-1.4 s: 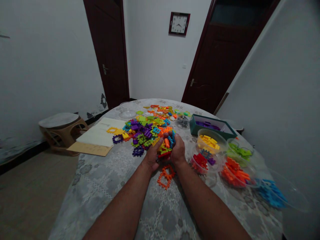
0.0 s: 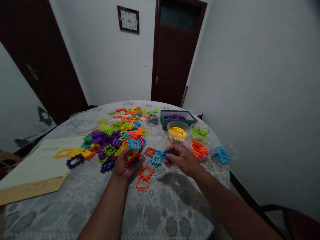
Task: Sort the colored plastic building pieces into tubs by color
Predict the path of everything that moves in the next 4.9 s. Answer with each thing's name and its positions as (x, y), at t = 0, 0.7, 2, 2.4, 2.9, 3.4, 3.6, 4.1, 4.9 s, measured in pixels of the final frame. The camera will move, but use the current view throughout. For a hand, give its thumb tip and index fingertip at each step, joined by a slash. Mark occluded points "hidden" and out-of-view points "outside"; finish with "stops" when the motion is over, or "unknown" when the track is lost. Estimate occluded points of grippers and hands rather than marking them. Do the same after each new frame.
handful of mixed colored plastic pieces: (134, 152) (135, 151) (140, 155) (139, 154) (139, 155) (142, 155) (142, 155) (144, 157) (143, 159)
small blue plastic piece: (164, 155) (230, 147) hidden hidden hidden hidden hidden hidden hidden
light blue square gear piece: (134, 144) (135, 144) (143, 145) (142, 143) (154, 139) (219, 141) (223, 147) hidden hidden
orange plastic connector piece: hidden hidden hidden hidden (142, 146) (144, 147) (145, 147) (147, 149) (180, 142)
large red flat toothed piece: (134, 157) (135, 156) hidden hidden (139, 160) (142, 160) (142, 160) (144, 162) (144, 163)
left hand: (132, 148)/(134, 143) (134, 149)/(135, 143) (139, 149)/(140, 148) (140, 149)/(141, 147) (141, 150)/(142, 145) (141, 149)/(144, 146) (141, 150)/(144, 146) (144, 151)/(146, 148) (144, 151)/(145, 150)
right hand: (165, 155)/(165, 152) (228, 146)/(225, 143) (143, 157)/(142, 147) (141, 151)/(145, 147) (160, 144)/(159, 145) (224, 143)/(224, 142) (229, 147)/(229, 145) (172, 156)/(164, 147) (182, 146)/(177, 138)

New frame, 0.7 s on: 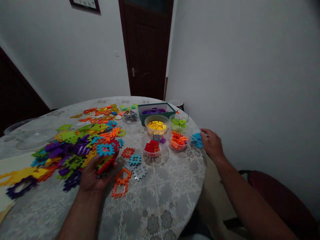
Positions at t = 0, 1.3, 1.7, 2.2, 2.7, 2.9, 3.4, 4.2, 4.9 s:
handful of mixed colored plastic pieces: (106, 158) (112, 162) (111, 161) (112, 161) (115, 161) (115, 161) (117, 163) (116, 166) (116, 168)
light blue square gear piece: (105, 150) (113, 150) (113, 148) (126, 142) (195, 130) (199, 135) hidden hidden hidden
orange plastic connector piece: hidden hidden hidden (114, 151) (117, 151) (118, 151) (121, 153) (155, 139) hidden
lime green flat toothed piece: hidden hidden hidden (110, 163) (114, 163) (113, 163) (116, 164) (116, 165) (117, 168)
large red flat toothed piece: (107, 164) hidden hidden (112, 167) (116, 166) (116, 166) (118, 168) (118, 169) (119, 172)
left hand: (105, 157)/(106, 149) (110, 156)/(112, 154) (112, 155)/(113, 152) (113, 155)/(115, 149) (113, 155)/(117, 151) (113, 156)/(117, 150) (117, 156)/(120, 152) (117, 156)/(118, 155) unknown
right hand: (202, 134)/(201, 131) (113, 165)/(110, 154) (110, 159)/(117, 152) (133, 145)/(133, 147) (199, 132)/(199, 130) (204, 134)/(204, 132) (147, 157)/(137, 148) (157, 143)/(151, 135) (155, 145)/(150, 140)

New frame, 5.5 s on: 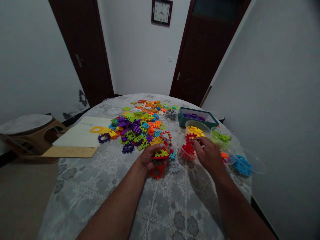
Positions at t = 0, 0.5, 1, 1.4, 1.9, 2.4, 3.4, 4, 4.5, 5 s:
handful of mixed colored plastic pieces: (160, 153) (161, 157) (161, 154) (162, 155) (162, 153) (151, 144) stops
red toothed frame piece: (166, 137) (169, 142) (188, 137) hidden hidden hidden hidden hidden hidden hidden
clear tub of gray pieces: (171, 115) (171, 115) (171, 115) (171, 115) (171, 115) (171, 113) (173, 128) (175, 128) stops
lime green flat toothed piece: (161, 154) (162, 159) (162, 156) (162, 157) (162, 156) (151, 144) (150, 142) (151, 142) (153, 143) (154, 143)
large red flat toothed piece: (161, 158) (162, 163) (162, 160) (163, 161) (162, 159) (152, 148) (152, 146) (152, 146) (153, 147) (154, 148)
left hand: (164, 146)/(167, 143) (167, 150)/(171, 146) (166, 148)/(168, 147) (167, 148)/(169, 146) (165, 146)/(167, 141) (151, 137)/(151, 132) (151, 136)/(150, 132) (153, 137)/(152, 131) (154, 137)/(153, 132) (154, 135)/(155, 132)
right hand: (195, 142)/(192, 142) (179, 146)/(173, 142) (195, 139)/(192, 136) (181, 149)/(178, 143) (179, 137)/(176, 133) (177, 106)/(176, 104) (176, 130)/(176, 131) unknown

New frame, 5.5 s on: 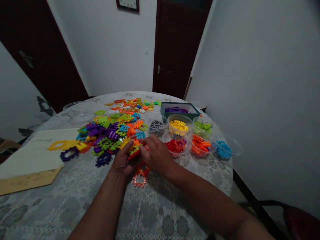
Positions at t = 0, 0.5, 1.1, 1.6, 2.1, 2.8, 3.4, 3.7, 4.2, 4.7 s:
handful of mixed colored plastic pieces: (132, 149) (135, 149) (137, 152) (138, 151) (137, 156) (137, 157) (138, 159) (138, 159) (141, 162) (141, 161)
lime green flat toothed piece: (134, 148) (147, 141) (206, 125) hidden hidden hidden hidden hidden hidden hidden
large red flat toothed piece: (134, 155) (137, 154) (138, 155) (140, 155) (138, 153) (167, 146) hidden hidden hidden hidden
small red square piece: hidden hidden hidden hidden hidden hidden (157, 144) (174, 141) hidden hidden
orange plastic connector piece: hidden hidden hidden hidden hidden (141, 148) (143, 149) (143, 149) (150, 151) (147, 153)
yellow plastic connector piece: hidden hidden (140, 149) (140, 150) (139, 153) (137, 157) (138, 159) (138, 160) (142, 164) (141, 162)
left hand: (135, 141)/(135, 137) (132, 140)/(136, 139) (138, 146)/(138, 139) (140, 147)/(139, 141) (139, 147)/(141, 141) (139, 148)/(141, 141) (140, 148)/(143, 141) (141, 149)/(143, 142) (148, 153)/(149, 152) (146, 152)/(147, 149)
right hand: (140, 147)/(139, 143) (147, 140)/(146, 143) (209, 124)/(210, 122) (153, 154)/(146, 148) (143, 153)/(139, 153) (168, 139)/(163, 134) (163, 146)/(156, 142) (179, 137)/(174, 134) (149, 155)/(146, 146) (148, 157)/(145, 148)

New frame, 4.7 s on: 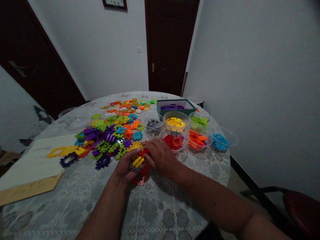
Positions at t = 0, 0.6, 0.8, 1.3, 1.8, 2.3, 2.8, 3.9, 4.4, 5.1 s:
orange plastic connector piece: (144, 153) (162, 143) (187, 127) hidden hidden hidden hidden hidden hidden hidden
yellow flat toothed piece: (135, 147) (135, 148) (136, 149) (137, 151) (165, 124) (200, 117) hidden (180, 116) hidden hidden
left hand: (142, 151)/(143, 148) (142, 151)/(144, 145) (144, 154)/(145, 146) (147, 157)/(147, 152) (140, 143)/(147, 146) (140, 144)/(150, 144) (140, 143)/(149, 143) (138, 143)/(148, 143) (138, 143)/(149, 150) (141, 145)/(150, 154)
right hand: (144, 156)/(141, 148) (160, 142)/(157, 140) (186, 127)/(185, 125) (151, 158)/(139, 153) (171, 129)/(167, 127) (179, 125)/(175, 121) (186, 113)/(183, 111) (181, 115)/(180, 112) (148, 150)/(142, 145) (149, 153)/(145, 153)

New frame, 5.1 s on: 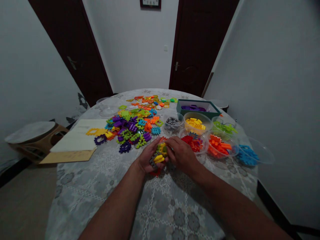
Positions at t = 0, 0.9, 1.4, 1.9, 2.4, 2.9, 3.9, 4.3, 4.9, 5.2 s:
handful of mixed colored plastic pieces: (159, 156) (160, 159) (156, 155) (154, 152) (153, 151) hidden hidden hidden hidden hidden
lime green gear piece: (162, 149) (162, 151) (209, 118) hidden hidden hidden hidden hidden hidden hidden
gray gear piece: (155, 162) (156, 163) (153, 158) (152, 154) (151, 153) (157, 145) (172, 118) hidden hidden hidden
yellow plastic connector piece: (159, 159) (160, 160) (158, 154) (155, 150) (154, 150) (156, 152) (159, 149) (159, 145) (178, 130) (191, 122)
left hand: (161, 139)/(168, 149) (162, 139)/(168, 149) (160, 136)/(170, 139) (154, 134)/(165, 136) (149, 133)/(161, 136) (155, 134)/(164, 137) (163, 144)/(163, 136) (161, 148)/(161, 130) (154, 143)/(156, 129) (149, 139)/(149, 130)
right hand: (168, 148)/(163, 147) (165, 155)/(160, 148) (212, 118)/(211, 115) (219, 120)/(213, 116) (157, 165)/(152, 149) (161, 154)/(156, 148) (182, 123)/(180, 116) (162, 150)/(156, 145) (181, 130)/(179, 129) (195, 123)/(192, 118)

